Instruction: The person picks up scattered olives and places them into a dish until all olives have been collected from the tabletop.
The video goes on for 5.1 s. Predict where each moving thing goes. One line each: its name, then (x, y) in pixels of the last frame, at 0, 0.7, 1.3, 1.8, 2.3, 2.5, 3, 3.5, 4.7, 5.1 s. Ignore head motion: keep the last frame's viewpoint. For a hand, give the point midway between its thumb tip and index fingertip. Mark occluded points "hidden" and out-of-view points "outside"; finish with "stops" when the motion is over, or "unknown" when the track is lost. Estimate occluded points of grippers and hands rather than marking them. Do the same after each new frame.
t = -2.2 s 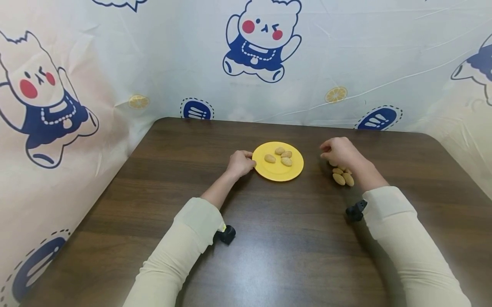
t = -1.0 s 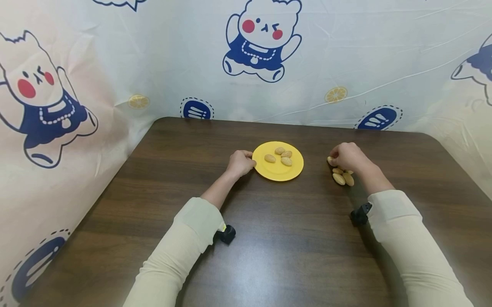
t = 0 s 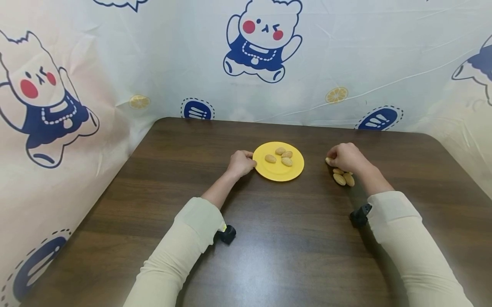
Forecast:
tan olive: (330, 160) (323, 157) (312, 154) (299, 152) (288, 152) (283, 152) (278, 155) stops
right hand: (322, 160) (316, 157) (305, 154) (293, 153) (281, 152) (276, 152) (270, 153) (268, 155) (269, 157) (274, 157)

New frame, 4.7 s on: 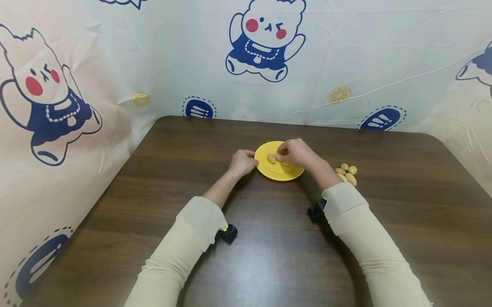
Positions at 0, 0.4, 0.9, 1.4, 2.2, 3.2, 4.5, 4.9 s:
tan olive: (353, 170) (353, 170) (353, 170) (353, 170) (353, 170) (352, 169) (347, 159) (343, 154)
right hand: (271, 156) (276, 156) (288, 157) (304, 158) (329, 159) (342, 168) (338, 158) (335, 153)

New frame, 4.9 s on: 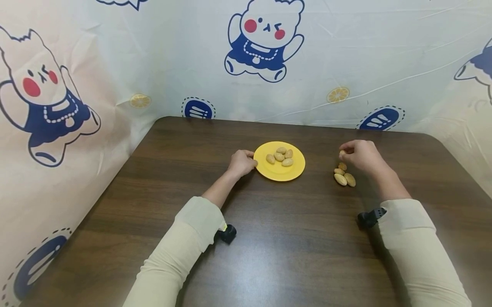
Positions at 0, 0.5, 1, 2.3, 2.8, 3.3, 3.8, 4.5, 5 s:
tan olive: (342, 154) (333, 155) (324, 153) (299, 155) (296, 156) stops
right hand: (334, 153) (325, 154) (315, 152) (291, 153) (287, 156) (287, 156) (288, 156) (293, 157) (305, 157)

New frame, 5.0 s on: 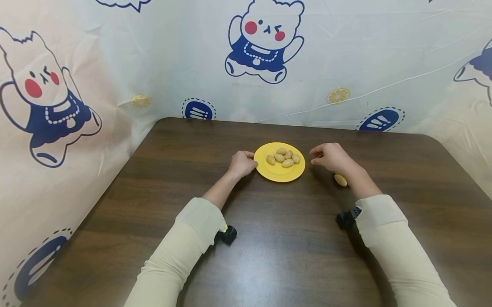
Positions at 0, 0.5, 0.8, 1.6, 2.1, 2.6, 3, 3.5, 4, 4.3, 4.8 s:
tan olive: hidden hidden (342, 169) (343, 167) (341, 166) (341, 167) (340, 166) (338, 163) (331, 159) (324, 159) (310, 155)
right hand: (305, 158) (321, 157) (329, 159) (336, 165) (334, 167) (334, 167) (334, 167) (331, 163) (324, 160) (316, 158) (302, 155)

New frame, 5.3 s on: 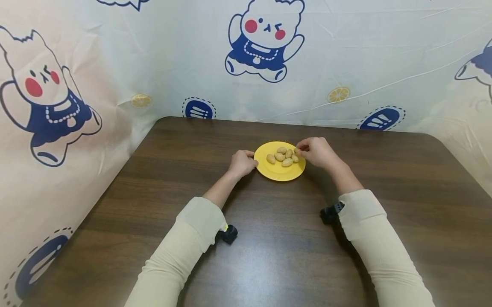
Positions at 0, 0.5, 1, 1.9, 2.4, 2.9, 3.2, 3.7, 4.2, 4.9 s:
tan olive: (298, 152) (285, 150) (273, 149) (268, 152) stops
right hand: (291, 151) (278, 149) (264, 148) (261, 150) (261, 150) (267, 150) (277, 152) (296, 154) (322, 159) (344, 177)

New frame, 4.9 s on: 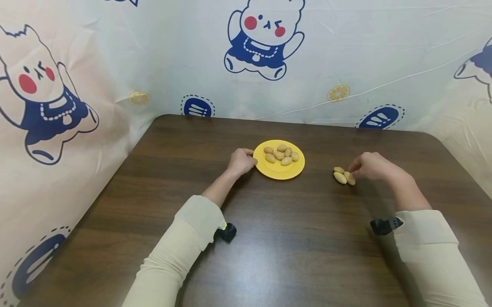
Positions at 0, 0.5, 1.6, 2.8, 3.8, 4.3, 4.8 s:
tan olive: (350, 178) (350, 178) (342, 171) (321, 164) (296, 163) (289, 165) (288, 164)
right hand: (343, 176) (342, 178) (336, 171) (314, 164) (289, 163) (283, 165) (281, 164)

